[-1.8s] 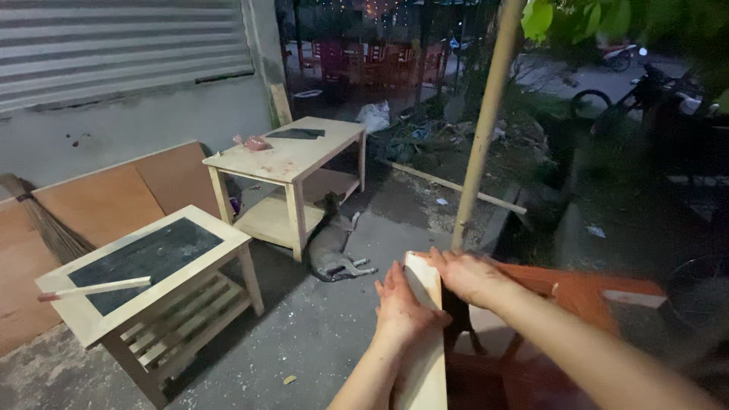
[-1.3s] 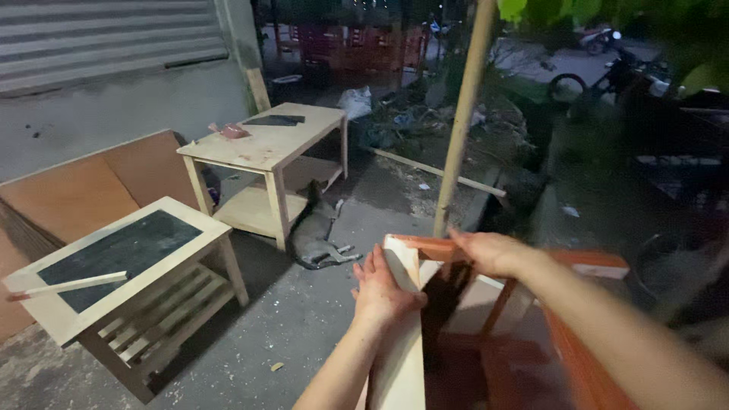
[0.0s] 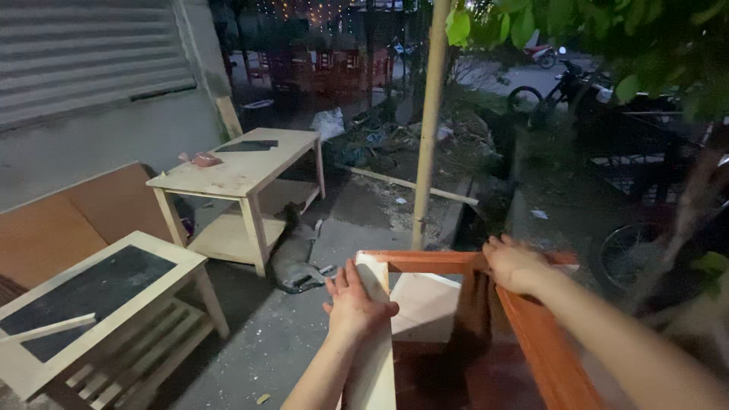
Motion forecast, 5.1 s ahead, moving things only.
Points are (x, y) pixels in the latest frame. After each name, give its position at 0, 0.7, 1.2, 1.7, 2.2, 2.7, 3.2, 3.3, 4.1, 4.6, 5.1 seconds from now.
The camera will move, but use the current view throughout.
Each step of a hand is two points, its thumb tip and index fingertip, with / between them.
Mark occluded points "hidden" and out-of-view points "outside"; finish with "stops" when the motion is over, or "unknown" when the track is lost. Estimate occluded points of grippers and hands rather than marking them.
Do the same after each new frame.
brown staining rag: (476, 305) (417, 316) (420, 325) (422, 310) (420, 299) (425, 382) (399, 357) (405, 352) (411, 349) (424, 355) (429, 366)
left hand: (396, 310)/(347, 257) (370, 283)/(353, 262) (380, 289)/(365, 262) (385, 295)/(372, 263) (389, 294)/(375, 264) (372, 287)/(363, 261) (372, 345)/(363, 300) (373, 340)/(364, 299) (385, 334)/(375, 300) (380, 326)/(374, 296) (382, 328)/(376, 296)
right hand: (494, 266)/(491, 248) (423, 268)/(416, 269) (417, 298)/(400, 297) (419, 289)/(404, 283) (419, 287)/(408, 287) (419, 361)/(403, 383) (385, 363)/(383, 369) (414, 360)/(418, 368) (400, 378)/(419, 382) (417, 371)/(438, 381) (446, 379)/(448, 369)

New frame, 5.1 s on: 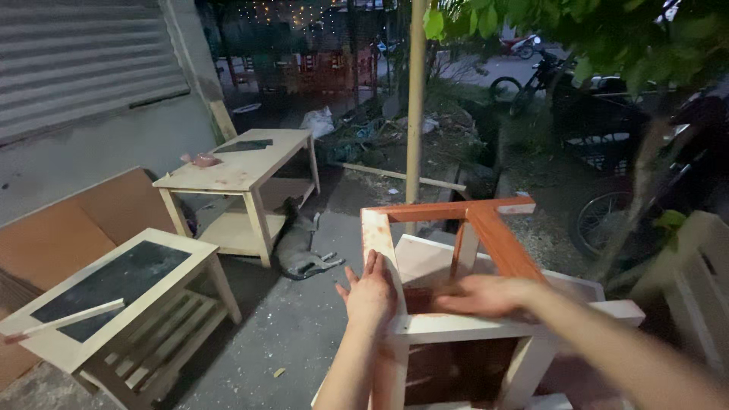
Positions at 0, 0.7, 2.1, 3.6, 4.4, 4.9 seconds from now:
brown staining rag: (426, 301) (416, 299) (431, 301) (467, 300) (410, 303) (429, 305)
right hand: (440, 304)/(442, 305) (420, 306)/(436, 316) (446, 300)/(454, 308) (470, 300)/(472, 303) (414, 309)/(417, 315) (437, 309)/(437, 308)

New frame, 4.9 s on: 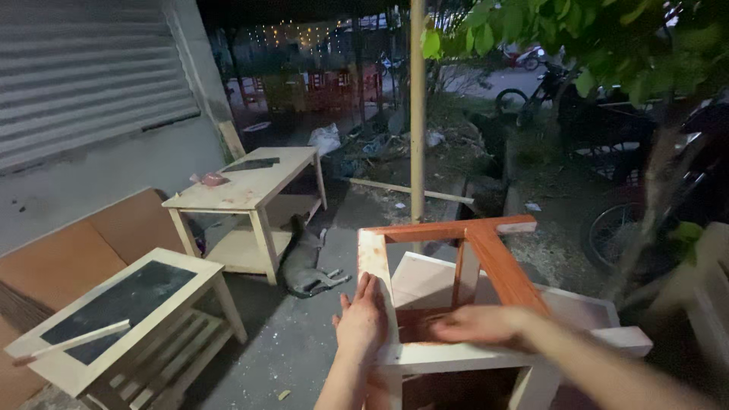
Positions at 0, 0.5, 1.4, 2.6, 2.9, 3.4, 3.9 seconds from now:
brown staining rag: (431, 328) (472, 325) (407, 317) (436, 265) (406, 265) (479, 255) (479, 283)
right hand: (438, 332)/(440, 330) (471, 326)/(507, 337) (406, 297)/(402, 306) (457, 205)/(437, 210) (411, 210)/(394, 218) (499, 188)/(488, 187) (479, 240)/(480, 238)

